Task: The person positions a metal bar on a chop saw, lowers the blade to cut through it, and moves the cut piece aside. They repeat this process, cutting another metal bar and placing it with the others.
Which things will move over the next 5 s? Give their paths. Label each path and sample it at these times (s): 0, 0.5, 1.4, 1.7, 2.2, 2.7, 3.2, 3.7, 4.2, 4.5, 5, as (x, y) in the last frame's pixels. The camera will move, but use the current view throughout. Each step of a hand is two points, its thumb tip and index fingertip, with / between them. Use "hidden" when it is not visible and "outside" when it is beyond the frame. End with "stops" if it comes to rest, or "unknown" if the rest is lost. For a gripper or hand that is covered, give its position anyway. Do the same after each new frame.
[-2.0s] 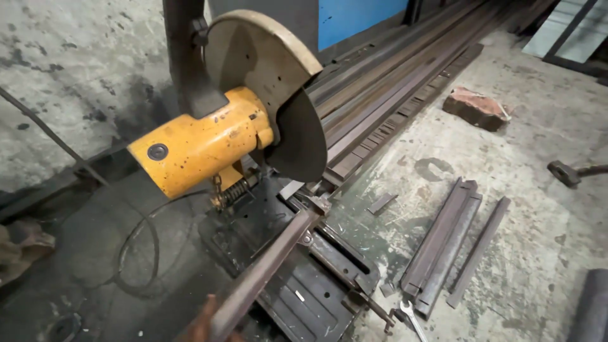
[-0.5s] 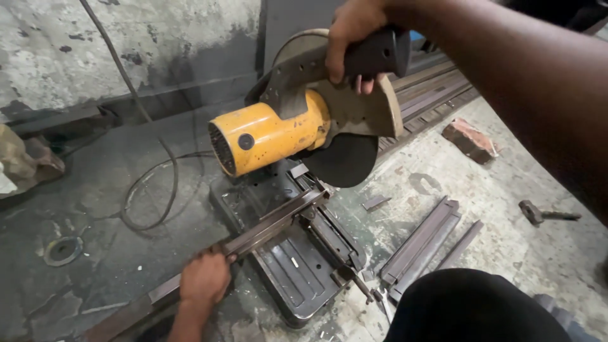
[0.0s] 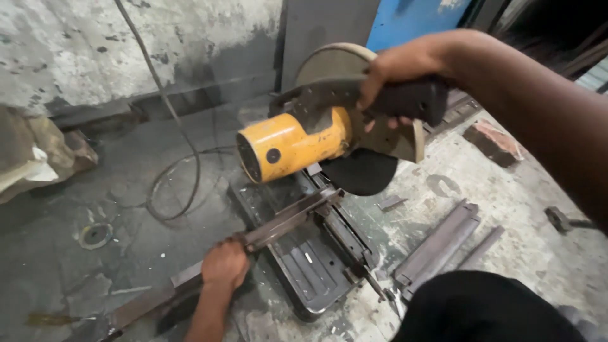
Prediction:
chop saw head with yellow motor and black handle: (337, 128) (340, 142) (339, 143) (337, 149) (338, 156) (335, 146) (342, 158) (340, 162) (338, 162) stops
long dark steel angle bar: (209, 266) (209, 272) (207, 276) (205, 276) (205, 280) (204, 273) (208, 276) stops
left hand: (241, 245)/(234, 240) (257, 249)/(245, 246) (230, 243)/(218, 260) (229, 244)/(217, 259) (230, 246)/(216, 262) (228, 258)/(228, 256) (231, 246)/(220, 260) (230, 247)/(220, 266) (230, 248)/(222, 267) (230, 249)/(218, 270) (231, 250)/(217, 268)
right hand: (363, 109)/(372, 124) (372, 134)/(368, 141) (369, 135)/(365, 130) (373, 156)/(368, 142) (375, 164)/(372, 151) (365, 138)/(368, 134) (374, 164)/(368, 146) (374, 170)/(378, 157) (377, 173)/(375, 158) (373, 173)/(371, 152) (372, 182)/(373, 155)

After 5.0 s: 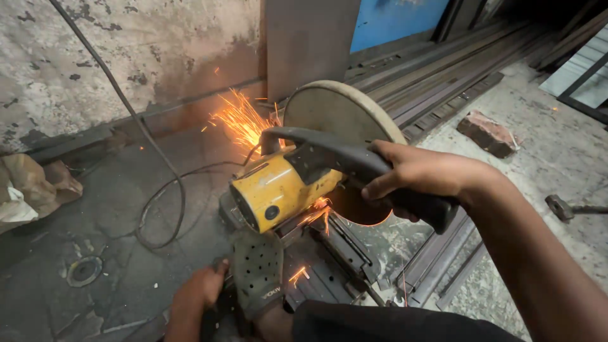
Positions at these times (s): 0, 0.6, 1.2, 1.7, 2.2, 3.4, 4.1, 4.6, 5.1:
chop saw head with yellow motor and black handle: (330, 166) (332, 167) (331, 171) (334, 170) (333, 173) (326, 148) (334, 173) (337, 177) (326, 116)
shorter light grey steel angle bar: (249, 255) hidden hidden hidden hidden (251, 245) (252, 248) (253, 246) (254, 243)
left hand: (224, 262)/(212, 279) (223, 259)/(213, 277) (222, 261)/(211, 279) (231, 268)/(218, 265) (223, 262)/(211, 274) (223, 255)/(215, 268) (223, 258)/(216, 271) (223, 259)/(218, 272) (225, 267)/(226, 258)
right hand: (357, 195)/(358, 163) (366, 196)/(364, 174) (368, 203)/(361, 175) (366, 202)/(358, 163) (369, 207)/(360, 166) (353, 155)/(352, 126) (375, 215)/(367, 169) (380, 218)/(365, 176) (344, 15)/(353, 16)

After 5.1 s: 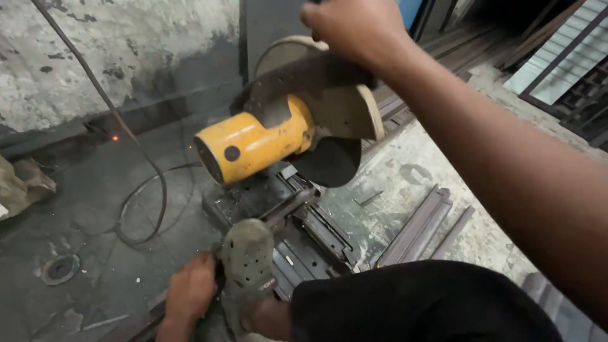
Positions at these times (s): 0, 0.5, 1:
chop saw head with yellow motor and black handle: (299, 114) (295, 104) (291, 104)
left hand: (208, 270)/(209, 262) (219, 254)/(209, 246) (216, 259)/(216, 241)
right hand: (309, 18)/(319, 20) (299, 4)/(308, 13) (293, 10)/(308, 14)

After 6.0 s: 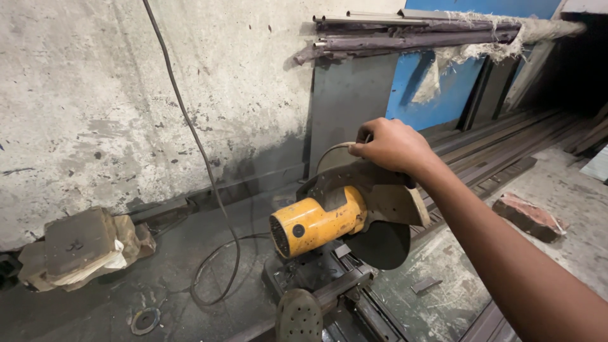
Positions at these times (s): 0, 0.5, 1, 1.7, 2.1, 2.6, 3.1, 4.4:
chop saw head with yellow motor and black handle: (350, 201) (343, 200) (350, 199) (346, 194) (346, 194) (347, 199) (349, 211) (352, 220)
long dark steel angle bar: (257, 332) (257, 332) (257, 332) (252, 334) outside outside stops
shorter light grey steel angle bar: (304, 309) (304, 309) (304, 309) (285, 307) (282, 311) stops
right hand: (352, 151)/(364, 146) (346, 150)/(359, 144) (366, 184)/(361, 168) (364, 182)/(365, 181) (361, 182)/(366, 183) (364, 187)/(367, 186) (368, 207)/(369, 198) (379, 229)/(373, 216)

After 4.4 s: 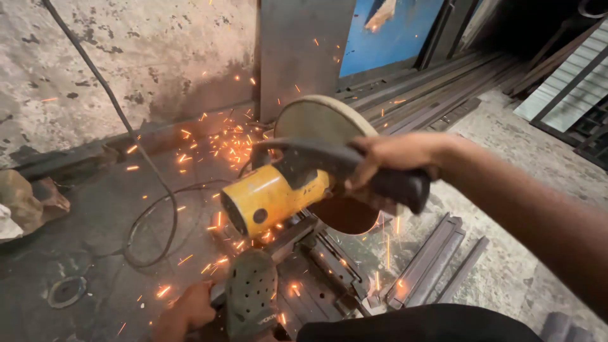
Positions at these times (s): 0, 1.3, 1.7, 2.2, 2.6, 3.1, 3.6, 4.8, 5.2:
chop saw head with yellow motor and black handle: (318, 174) (322, 180) (321, 179) (324, 176) (312, 144) (307, 129) (314, 133) (311, 138) (310, 139)
long dark steel angle bar: (195, 310) (198, 312) (197, 310) (197, 306) (211, 305) (239, 306) stops
shorter light grey steel angle bar: (242, 271) (247, 272) (246, 270) (245, 267) (250, 272) (256, 268) (196, 319) (251, 268) (252, 270)
left hand: (209, 309)/(217, 288) (213, 308)/(211, 299) (214, 301)/(210, 292) (214, 304)/(215, 286) (239, 267)/(242, 257) (262, 272)/(256, 259) outside/(164, 324) (263, 264)/(245, 262) (261, 263)/(250, 263)
right hand: (352, 186)/(342, 166) (357, 203)/(350, 175) (357, 204)/(350, 175) (359, 189)/(351, 157) (318, 88)/(333, 66) (315, 51)/(326, 44) (308, 49)/(320, 52) (319, 47)/(321, 34) (318, 49)/(320, 50)

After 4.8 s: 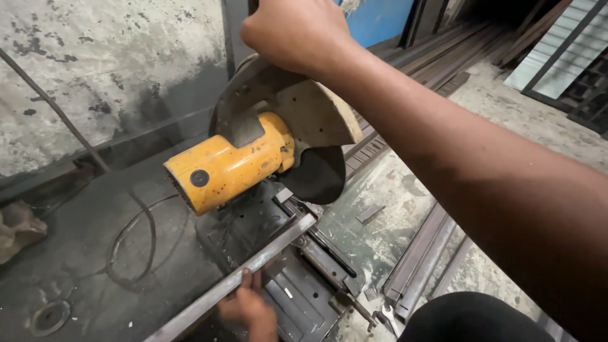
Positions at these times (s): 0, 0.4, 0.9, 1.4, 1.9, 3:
chop saw head with yellow motor and black handle: (271, 130) (271, 131) (268, 131) (268, 132) (269, 147) (274, 151)
long dark steel angle bar: (199, 321) (199, 321) (199, 321) outside outside outside
left hand: (247, 274)/(228, 274) (246, 273)/(235, 274) (247, 271)/(239, 273) (237, 281)/(228, 278) (240, 291)/(230, 278) (239, 273)/(240, 277)
right hand: (261, 24)/(264, 11) (262, 28)/(267, 29) (262, 37)/(263, 35) (262, 71)/(286, 64) (284, 125)/(315, 126) (300, 126)/(321, 115)

